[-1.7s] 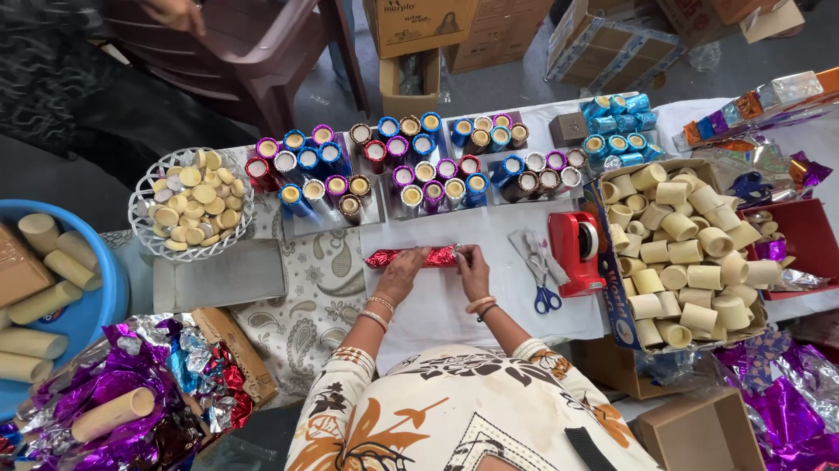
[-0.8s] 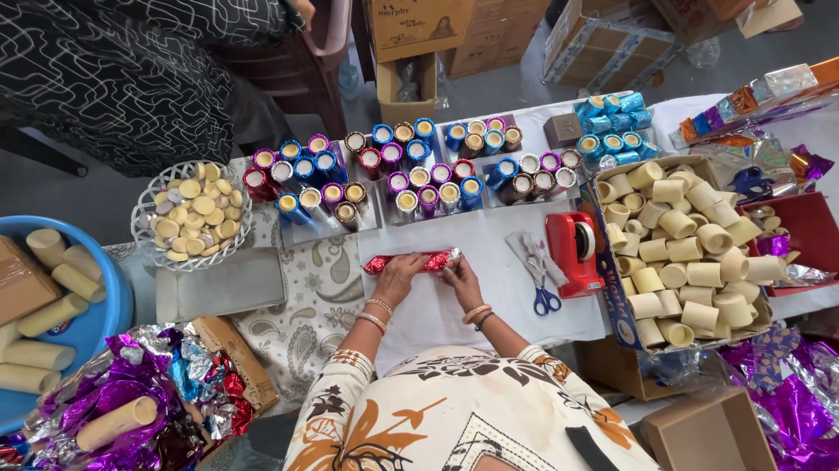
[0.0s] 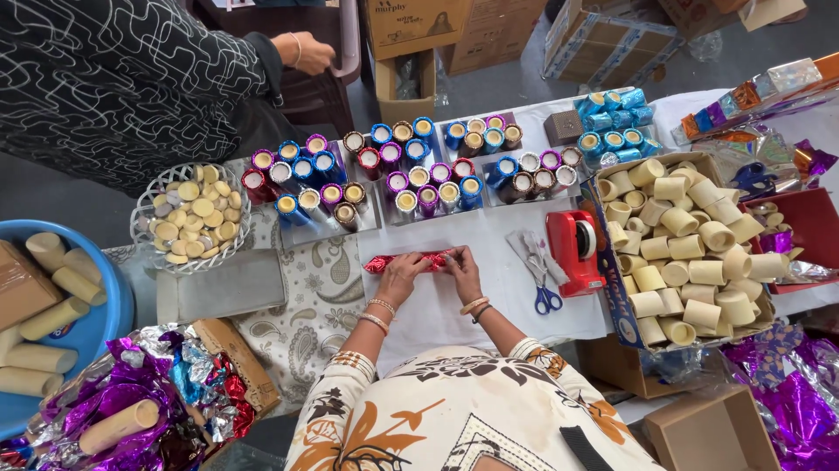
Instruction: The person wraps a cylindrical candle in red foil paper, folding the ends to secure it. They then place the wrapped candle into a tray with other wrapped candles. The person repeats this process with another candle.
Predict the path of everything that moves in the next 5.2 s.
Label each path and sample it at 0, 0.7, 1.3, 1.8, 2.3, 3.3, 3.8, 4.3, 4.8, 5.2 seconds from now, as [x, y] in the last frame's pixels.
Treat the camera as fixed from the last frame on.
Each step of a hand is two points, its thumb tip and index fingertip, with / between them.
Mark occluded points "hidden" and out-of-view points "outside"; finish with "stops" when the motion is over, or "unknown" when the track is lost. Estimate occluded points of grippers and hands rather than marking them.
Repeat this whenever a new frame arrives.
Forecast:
left hand: [412, 270]/[429, 262] [410, 270]/[428, 257] [412, 269]/[430, 263] [411, 270]/[429, 259] [409, 269]/[428, 258] [404, 268]/[423, 257] [403, 267]/[422, 254] [402, 274]/[413, 244] [409, 284]/[408, 258] [412, 287]/[407, 268]
right hand: [448, 255]/[449, 253] [443, 257]/[444, 255] [453, 268]/[453, 263] [464, 266]/[466, 262] [594, 291]/[595, 291] [583, 288]/[588, 289] [563, 292]/[564, 299] [428, 271]/[429, 247] [426, 283]/[423, 257] [426, 288]/[428, 260]

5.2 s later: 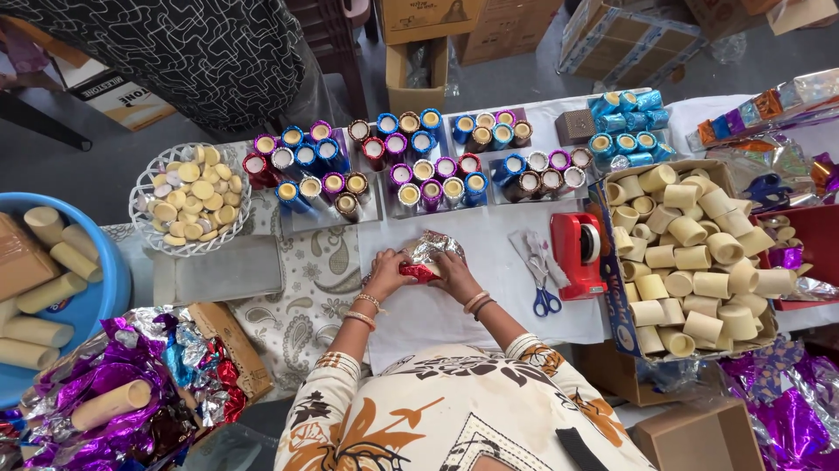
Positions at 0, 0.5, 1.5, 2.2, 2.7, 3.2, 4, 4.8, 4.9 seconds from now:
left hand: [414, 282]/[410, 263] [416, 271]/[415, 255] [412, 259]/[407, 239] [418, 288]/[418, 271] [393, 287]/[391, 273] [416, 294]/[417, 276] stops
right hand: [429, 284]/[432, 257] [430, 279]/[432, 265] [431, 284]/[419, 268] [432, 289]/[419, 268] [432, 291]/[418, 269] [431, 291]/[417, 268] [546, 294]/[547, 294] [583, 302]/[589, 300] [588, 303]/[585, 302]

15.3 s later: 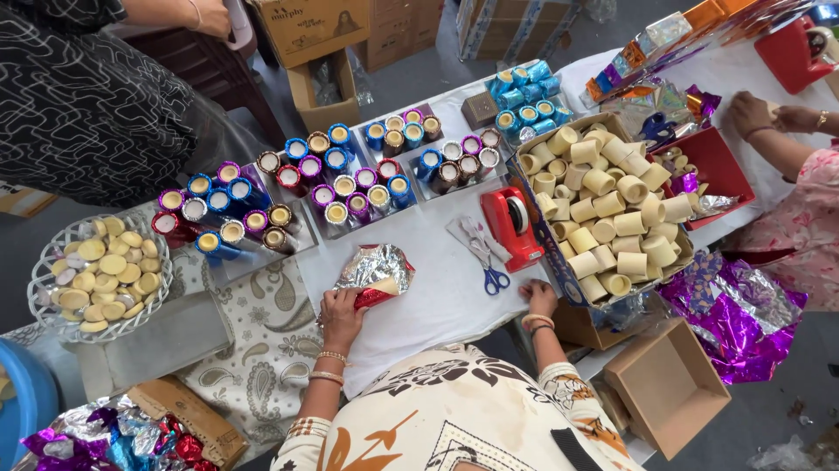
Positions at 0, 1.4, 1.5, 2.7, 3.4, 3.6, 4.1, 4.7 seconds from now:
right hand: [534, 278]/[531, 279] [520, 262]/[519, 266] [519, 264]/[520, 268] [481, 277]/[483, 280] [357, 285]/[356, 279] [356, 286]/[356, 283] [360, 288]/[356, 287] [369, 294]/[359, 286]

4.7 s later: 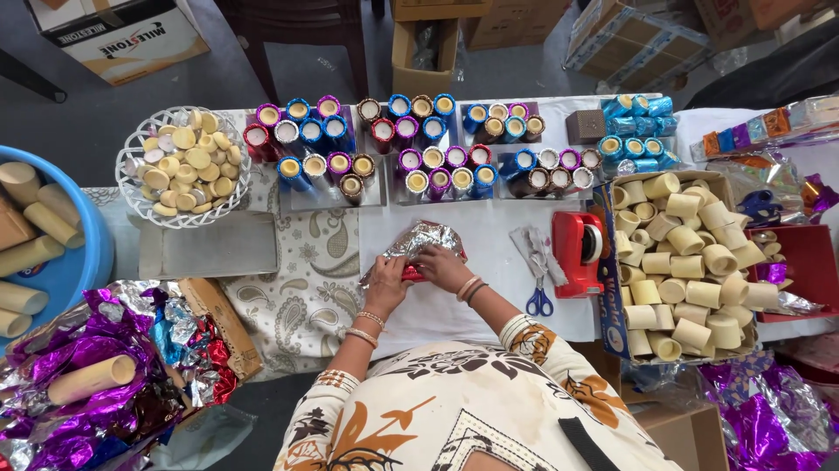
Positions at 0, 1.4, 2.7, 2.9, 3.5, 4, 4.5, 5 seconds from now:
left hand: [413, 283]/[408, 259] [412, 236]/[412, 231] [415, 254]/[417, 255] [413, 261]/[418, 260] [405, 266]/[406, 249] [406, 265]/[415, 257] [403, 265]/[424, 258] [404, 265]/[431, 262]
right hand: [422, 269]/[415, 257] [427, 274]/[414, 253] [427, 259]/[430, 243] [430, 255]/[433, 251] [429, 262]/[432, 255] [434, 268]/[431, 263] [443, 279]/[429, 264] [449, 288]/[435, 266]

